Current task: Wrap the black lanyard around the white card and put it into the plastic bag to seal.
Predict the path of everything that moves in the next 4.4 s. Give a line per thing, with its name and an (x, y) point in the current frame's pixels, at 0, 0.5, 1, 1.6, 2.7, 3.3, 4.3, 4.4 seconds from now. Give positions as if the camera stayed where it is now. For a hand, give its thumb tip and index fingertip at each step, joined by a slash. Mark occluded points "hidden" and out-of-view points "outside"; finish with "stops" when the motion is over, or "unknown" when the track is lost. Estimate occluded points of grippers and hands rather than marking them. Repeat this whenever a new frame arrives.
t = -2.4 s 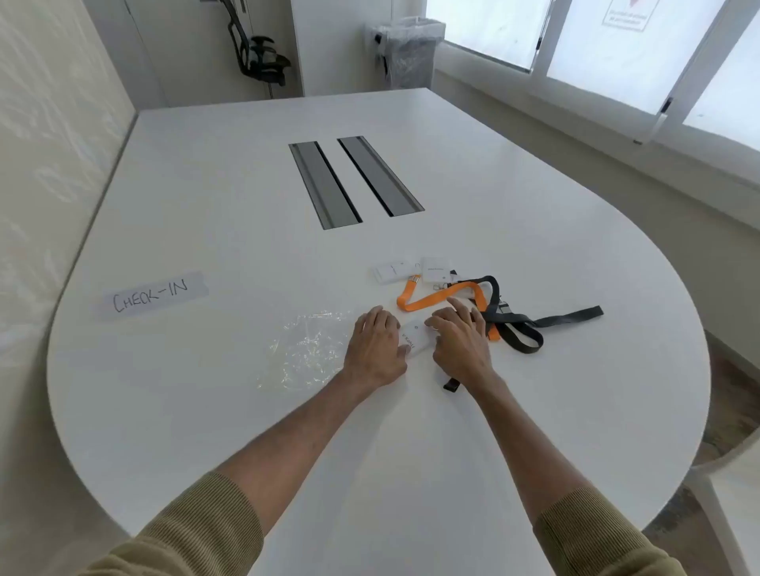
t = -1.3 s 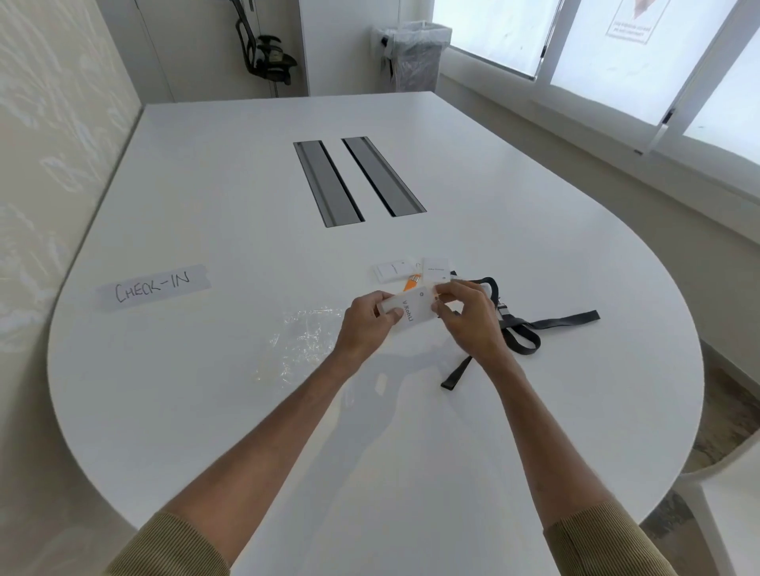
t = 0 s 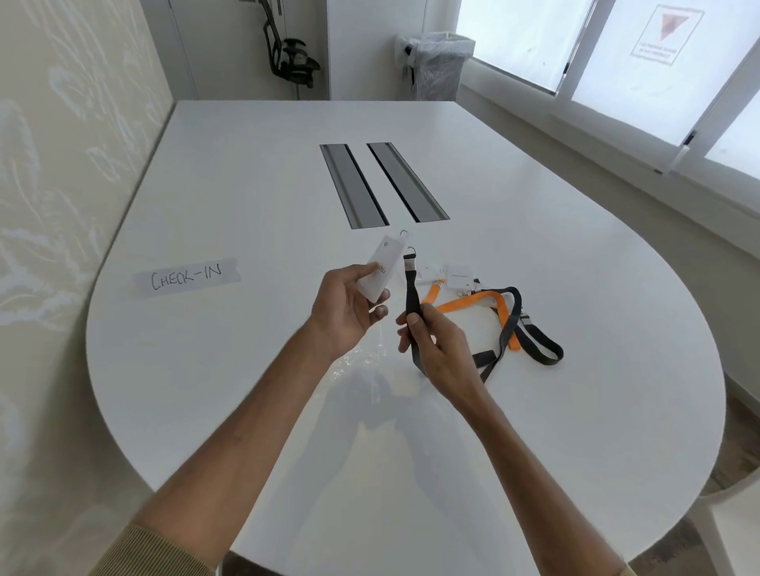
white card with black lanyard: (382, 267) (363, 244) (393, 256) (415, 302) (461, 335) (463, 294) (433, 312) (438, 318)
left hand: (379, 272)/(389, 271) (354, 252)/(363, 246) (386, 256)/(383, 254) (417, 304)/(415, 296) (457, 318)/(451, 319) (450, 274)/(439, 287) (425, 298)/(421, 300) (426, 301)/(422, 305)
right hand: (414, 315)/(400, 326) (380, 305)/(366, 310) (409, 295)/(398, 306) (434, 273)/(425, 293) (491, 321)/(455, 281) (461, 317)/(453, 335) (455, 272)/(447, 297) (457, 270)/(448, 292)

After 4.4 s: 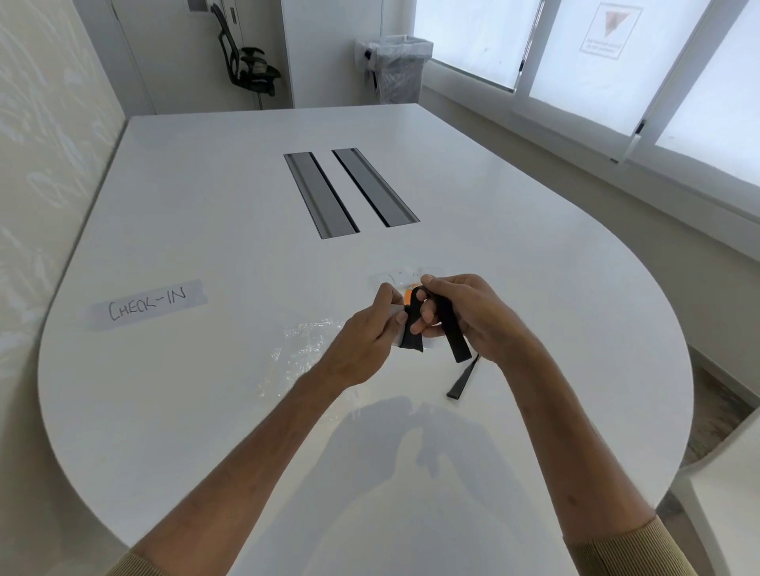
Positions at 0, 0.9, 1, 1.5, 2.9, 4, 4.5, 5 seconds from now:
white card with black lanyard: (411, 327) (425, 322) (425, 308) (394, 280) (404, 352) (411, 374) (396, 376) (396, 376)
clear plastic bag: (308, 350) (308, 350) (308, 350) (308, 350) (308, 350) (308, 350) (308, 350) (288, 367)
left hand: (398, 310)/(394, 315) (412, 299)/(396, 307) (410, 291)/(395, 300) (376, 269)/(369, 282) (391, 359)/(400, 340) (390, 394)/(409, 366) (304, 376)/(311, 345) (300, 383)/(301, 369)
right hand: (425, 277)/(418, 300) (451, 330)/(427, 274) (434, 351)/(404, 299) (399, 320)/(381, 326) (411, 332)/(403, 347) (432, 366)/(444, 376) (353, 366)/(351, 360) (351, 372)/(339, 359)

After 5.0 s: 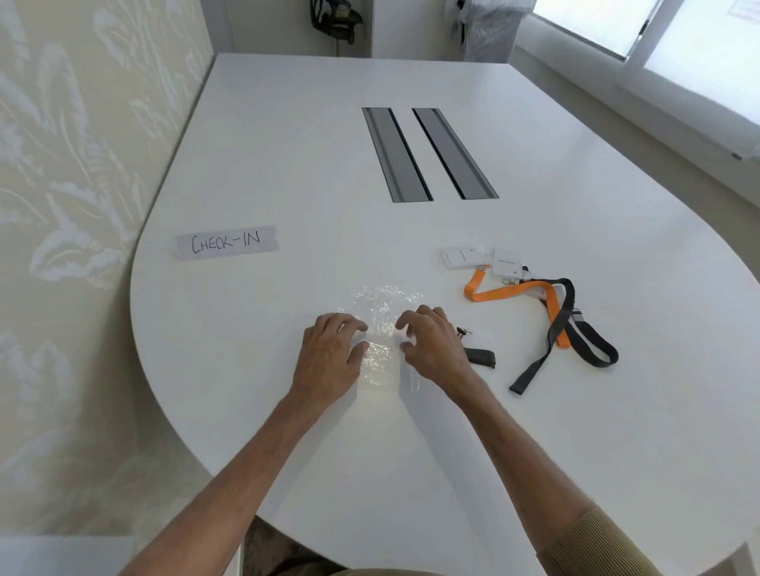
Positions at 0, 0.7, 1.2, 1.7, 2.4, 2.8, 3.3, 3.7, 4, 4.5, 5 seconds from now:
clear plastic bag: (382, 333) (409, 336) (450, 330) (463, 330) (469, 326) (467, 320) (461, 330) (462, 334) (460, 333) (463, 335) (468, 333)
left hand: (361, 344)/(363, 331) (388, 309)/(385, 312) (416, 310)/(416, 306) (437, 301)/(432, 299) (436, 298)/(439, 308) (431, 302)/(433, 308) (436, 301)/(433, 313) (434, 304)/(431, 314) (430, 301)/(434, 308) (438, 303)/(440, 311) (443, 296)/(440, 307)
right hand: (412, 344)/(401, 329) (418, 318)/(420, 307) (451, 300)/(453, 306) (457, 297)/(452, 301) (448, 300)/(451, 312) (442, 306)/(448, 304) (444, 309)/(446, 303) (452, 305)/(450, 309) (439, 302)/(447, 309) (451, 301)/(455, 309) (456, 300)/(455, 308)

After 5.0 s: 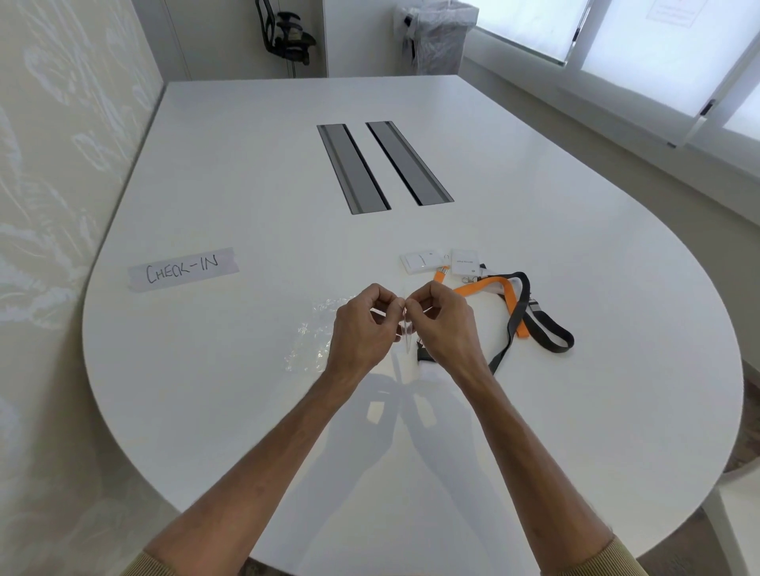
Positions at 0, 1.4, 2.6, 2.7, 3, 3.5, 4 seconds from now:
clear plastic bag: (405, 333) (402, 329) (385, 324) (386, 322) (389, 320) (386, 317) (381, 318)
left hand: (397, 300)/(395, 312) (392, 304)/(382, 312) (353, 293)/(359, 300) (356, 292)/(355, 294) (410, 356)/(394, 274) (408, 346)/(394, 281) (402, 341)/(382, 284)
right hand: (410, 303)/(410, 310) (402, 308)/(409, 315) (422, 300)/(417, 316) (422, 299)/(417, 315) (406, 311)/(407, 317) (404, 305)/(400, 308) (397, 300)/(390, 305)

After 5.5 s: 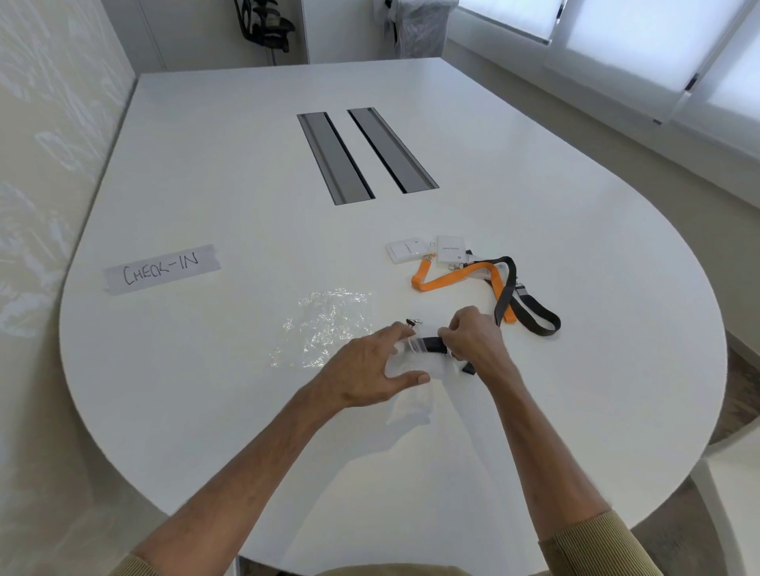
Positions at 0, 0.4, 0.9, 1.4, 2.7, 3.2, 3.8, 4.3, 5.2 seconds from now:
white card with black lanyard: (432, 344) (431, 345) (428, 341) (430, 337) (413, 293) (413, 294) (410, 303) stops
clear plastic bag: (406, 362) (411, 368) (409, 369) (402, 362) (382, 326) (389, 329) (390, 327) (394, 322) (399, 325)
left hand: (428, 376)/(414, 335) (433, 382)/(417, 342) (427, 384)/(413, 341) (421, 374)/(404, 338) (401, 333)/(377, 300) (412, 341)/(388, 298) (411, 333)/(390, 305) (396, 311)/(391, 299) (421, 339)/(382, 281)
right hand: (449, 332)/(457, 337) (439, 338)/(451, 347) (436, 336)/(446, 337) (443, 337)/(450, 325) (424, 293)/(437, 282) (426, 293)/(440, 284) (424, 302)/(438, 293) (421, 305)/(434, 294) (419, 300)/(432, 294)

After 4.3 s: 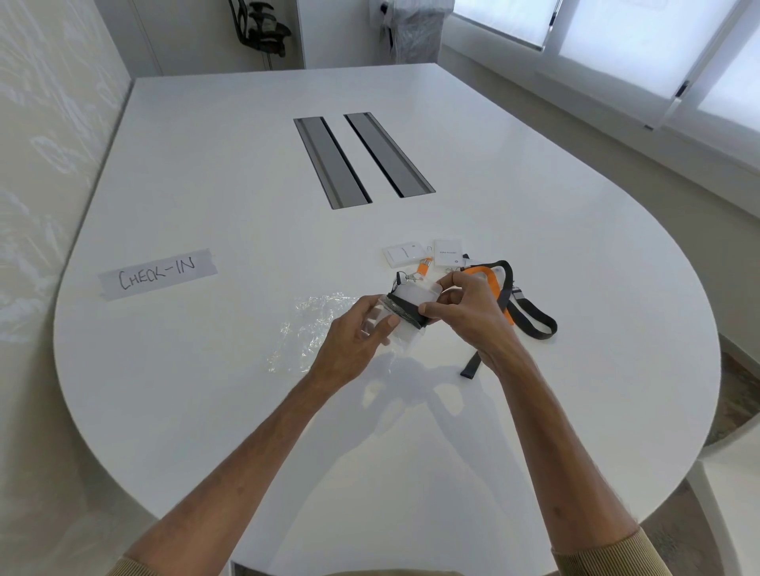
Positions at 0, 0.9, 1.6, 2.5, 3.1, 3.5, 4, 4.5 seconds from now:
white card with black lanyard: (406, 309) (404, 308) (408, 311) (403, 326) (404, 334) (403, 330) (396, 325) (393, 323)
clear plastic bag: (393, 327) (397, 330) (401, 330) (396, 339) (398, 346) (397, 342) (393, 336) (389, 332)
left hand: (394, 316)/(389, 303) (420, 344)/(381, 286) (424, 333)/(387, 284) (408, 340)/(408, 329) (410, 339)/(413, 332) (405, 333)/(408, 326) (398, 325)/(400, 325) (395, 324)/(394, 322)
right hand: (420, 310)/(432, 299) (417, 304)/(431, 299) (420, 307)/(435, 305) (419, 323)/(432, 312) (419, 330)/(426, 318) (423, 320)/(426, 324) (431, 331)/(427, 297) (420, 286)/(415, 278)

